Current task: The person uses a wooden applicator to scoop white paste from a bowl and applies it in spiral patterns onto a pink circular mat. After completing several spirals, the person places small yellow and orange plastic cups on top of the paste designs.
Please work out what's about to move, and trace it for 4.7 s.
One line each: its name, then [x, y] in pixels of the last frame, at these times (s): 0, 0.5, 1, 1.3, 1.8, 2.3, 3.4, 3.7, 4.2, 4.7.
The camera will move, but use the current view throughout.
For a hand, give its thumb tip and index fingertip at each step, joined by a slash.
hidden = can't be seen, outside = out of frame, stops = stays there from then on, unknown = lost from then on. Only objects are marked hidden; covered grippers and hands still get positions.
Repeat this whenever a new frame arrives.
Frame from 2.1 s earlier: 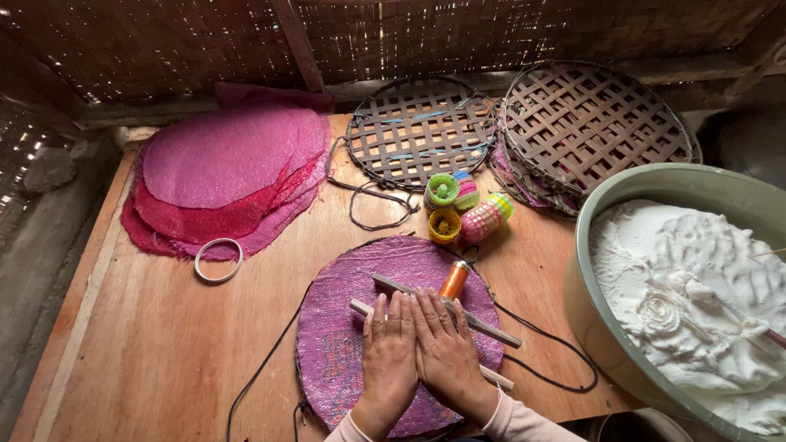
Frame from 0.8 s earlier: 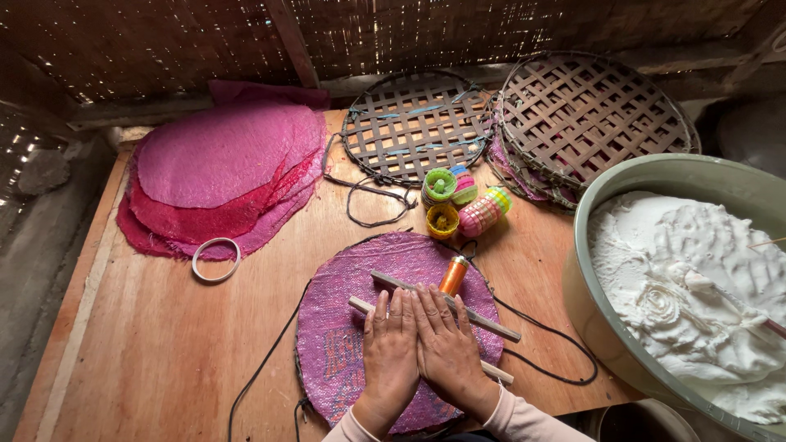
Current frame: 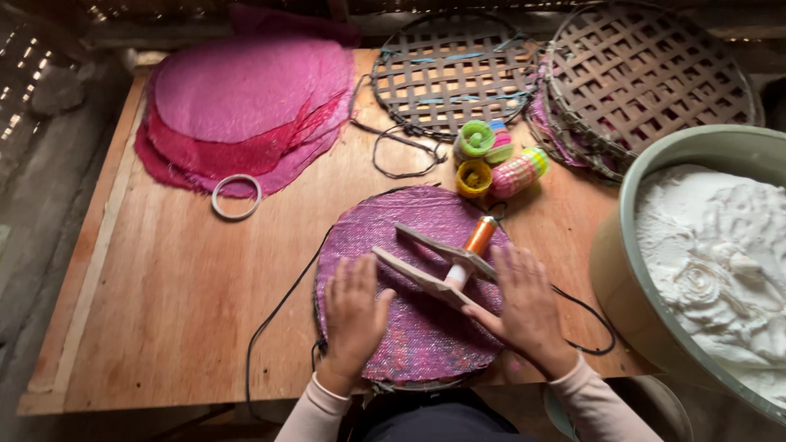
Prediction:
wooden press plunger with white rod: [437, 286] [467, 274] [455, 268] [418, 294] [394, 308] [382, 310] [385, 300] [364, 316] [365, 303] [377, 322]
wooden press handle with orange barrel: [464, 255] [486, 245] [394, 294] [381, 324] [364, 337] [352, 338] [354, 327] [312, 339] [311, 323] [310, 347]
left hand: [390, 290]/[367, 253] [356, 283]/[326, 251] [229, 239]/[291, 186] [231, 287]/[301, 259] [245, 295]/[280, 289] [225, 309]/[257, 292] [233, 296]/[261, 276] [195, 318]/[231, 291] [207, 294]/[238, 272] [216, 316]/[245, 297]
right hand: [466, 309]/[501, 247] [498, 314]/[519, 245] [510, 318]/[479, 295] [482, 305]/[466, 305] [440, 312]/[455, 336] [434, 310]/[439, 317] [437, 302]/[442, 306] [416, 320]/[432, 316] [416, 312]/[412, 294] [428, 329]/[438, 326]

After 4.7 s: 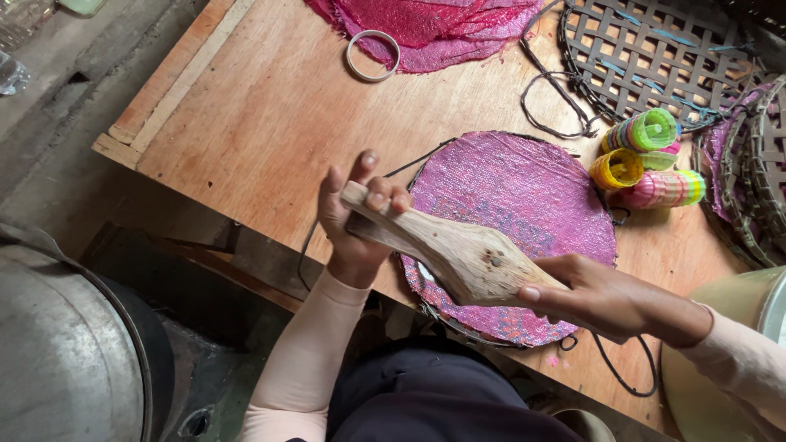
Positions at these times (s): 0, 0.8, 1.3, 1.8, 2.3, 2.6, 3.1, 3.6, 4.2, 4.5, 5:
wooden press plunger with white rod: [475, 259] [510, 267] [517, 244] [526, 232] [513, 207] [491, 206] [479, 205] [478, 198] [473, 199] [487, 214] [480, 195]
wooden press handle with orange barrel: [399, 246] [469, 269] [481, 242] [487, 229] [466, 215] [453, 217] [430, 204] [402, 182] [388, 179] [418, 204] [393, 170]
left hand: [332, 168]/[366, 166] [472, 233]/[480, 225] [450, 233]/[451, 245] [448, 269]/[438, 242] [368, 69]/[436, 81] [374, 113]/[395, 144] [368, 129]/[380, 151] [354, 117]/[367, 142] [342, 114]/[356, 144] [361, 132]/[374, 159] [350, 105]/[364, 137]
right hand: [520, 293]/[516, 294] [545, 309]/[528, 280] [546, 286]/[533, 269] [551, 273]/[536, 264] [549, 237]/[522, 256] [536, 217]/[533, 264] [519, 213]/[530, 254] [522, 209]/[532, 247] [516, 214]/[530, 242] [524, 226]/[543, 263] [518, 211]/[538, 235]

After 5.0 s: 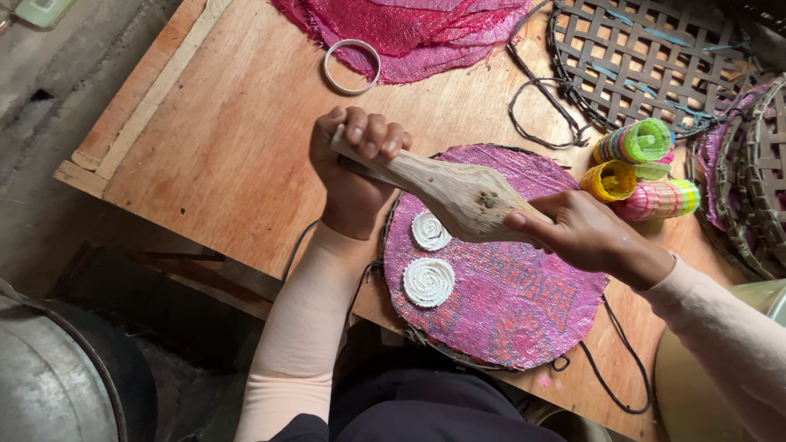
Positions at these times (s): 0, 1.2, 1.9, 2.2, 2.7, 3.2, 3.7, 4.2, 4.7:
wooden press plunger with white rod: [472, 200] [496, 245] [535, 227] [535, 228] [546, 236] [540, 250] [549, 306] [520, 304] [533, 300]
wooden press handle with orange barrel: [381, 176] [463, 254] [497, 222] [496, 222] [503, 228] [497, 247] [511, 310] [490, 313] [479, 290]
left hand: [334, 109]/[349, 142] [450, 223]/[453, 221] [449, 230]/[445, 229] [451, 229]/[448, 224] [429, 256]/[422, 249] [451, 209]/[430, 165] [455, 183]/[465, 218] [416, 211]/[420, 244] [418, 203]/[420, 240]
right hand: [511, 216]/[532, 238] [530, 266]/[523, 292] [565, 260]/[551, 288] [565, 260]/[549, 290] [578, 270]/[556, 295] [579, 283]/[557, 317] [586, 312]/[575, 359] [553, 307]/[572, 352] [570, 304]/[593, 340]

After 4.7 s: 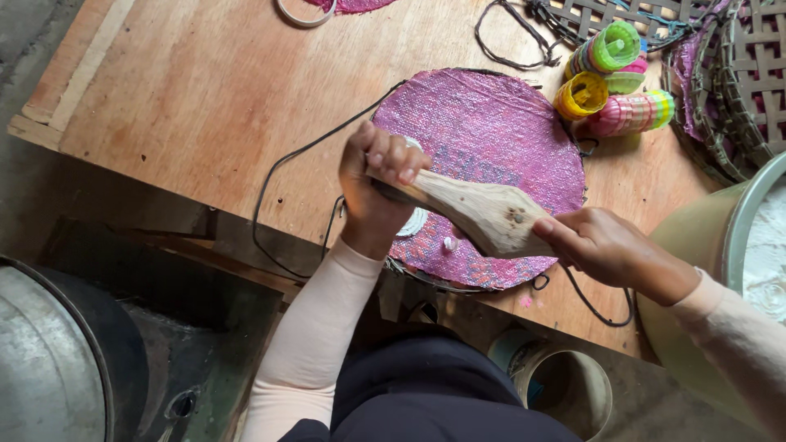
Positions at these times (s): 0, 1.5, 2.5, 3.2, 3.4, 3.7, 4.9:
wooden press plunger with white rod: [497, 219] [542, 220] [711, 305] [535, 115] [576, 124] [691, 170] outside
wooden press handle with orange barrel: [442, 215] [499, 219] [481, 227] [486, 230] [537, 238] [613, 271] outside
left hand: [366, 125]/[372, 164] [452, 250]/[437, 229] [477, 259]/[480, 237] [508, 237]/[513, 201] [555, 241]/[568, 200] [647, 287]/[680, 238] outside
right hand: [539, 222]/[568, 260] [584, 240]/[570, 284] [721, 234]/[761, 232] [439, 264]/[443, 253] [495, 300]/[506, 290] [627, 300]/[647, 289] outside

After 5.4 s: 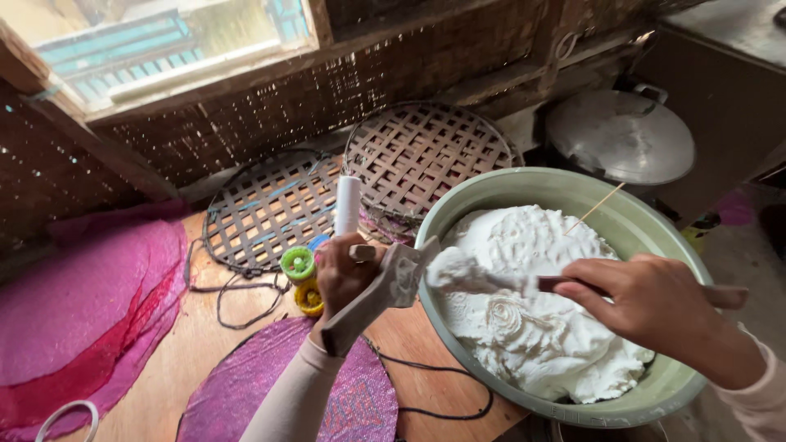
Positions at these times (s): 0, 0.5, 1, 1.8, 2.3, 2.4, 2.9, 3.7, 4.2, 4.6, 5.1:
wooden press plunger with white rod: [351, 233] [352, 225] [374, 223] [294, 243] outside [369, 427] [385, 390] outside [306, 426] [308, 431] outside
wooden press handle with orange barrel: [395, 280] [404, 277] [426, 275] [355, 267] [192, 417] [186, 427] outside outside outside outside outside
wooden-handled spatula: [583, 286] [558, 308] [572, 276] [496, 334] [561, 318] [561, 318] [561, 318] hidden hidden hidden hidden
left hand: [386, 251]/[369, 247] [404, 256]/[395, 248] [437, 242]/[422, 232] [387, 261]/[368, 254] [210, 416]/[239, 432] outside/[222, 428] outside outside outside/[108, 440] outside outside
right hand: [559, 294]/[564, 283] [525, 319]/[526, 295] [485, 278]/[497, 259] [500, 341]/[503, 326] [444, 377]/[435, 357] [435, 376]/[416, 369] [388, 435]/[378, 359] outside/[335, 430] [399, 375]/[410, 405] [387, 373]/[408, 403] [347, 417]/[382, 435]

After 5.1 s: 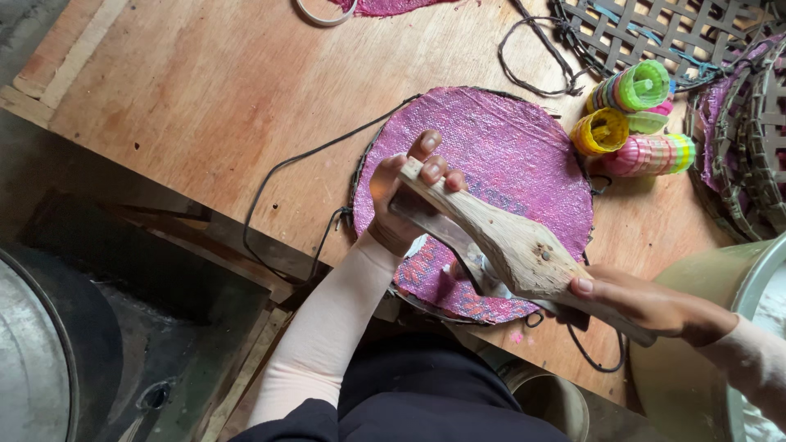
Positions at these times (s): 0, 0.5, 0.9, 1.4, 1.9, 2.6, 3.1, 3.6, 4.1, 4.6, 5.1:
wooden press plunger with white rod: [531, 254] [532, 258] [526, 260] [543, 271] [531, 298] [494, 283] [547, 312] [544, 342] [571, 314] [581, 313] [575, 271]
wooden press handle with orange barrel: [483, 268] [476, 270] [467, 268] [480, 269] [471, 297] [431, 281] [481, 296] [497, 311] [525, 288] [532, 284] [513, 251]
left hand: [400, 156]/[423, 144] [389, 158]/[422, 133] [367, 152]/[395, 125] [392, 164]/[426, 141] [377, 191]/[409, 170] [319, 171]/[359, 147] [411, 178]/[472, 165] [493, 289]/[504, 273] [491, 285]/[477, 277] [482, 274]/[478, 265] [433, 86]/[531, 82]
right hand: [575, 277]/[553, 307] [584, 287]/[561, 310] [576, 294]/[549, 287] [586, 306]/[577, 302] [583, 329]/[579, 330] [554, 321]/[529, 297] [592, 356]/[568, 338] [581, 396]/[549, 360] [603, 375]/[566, 356] [607, 371]/[573, 355] [629, 333]/[581, 313]

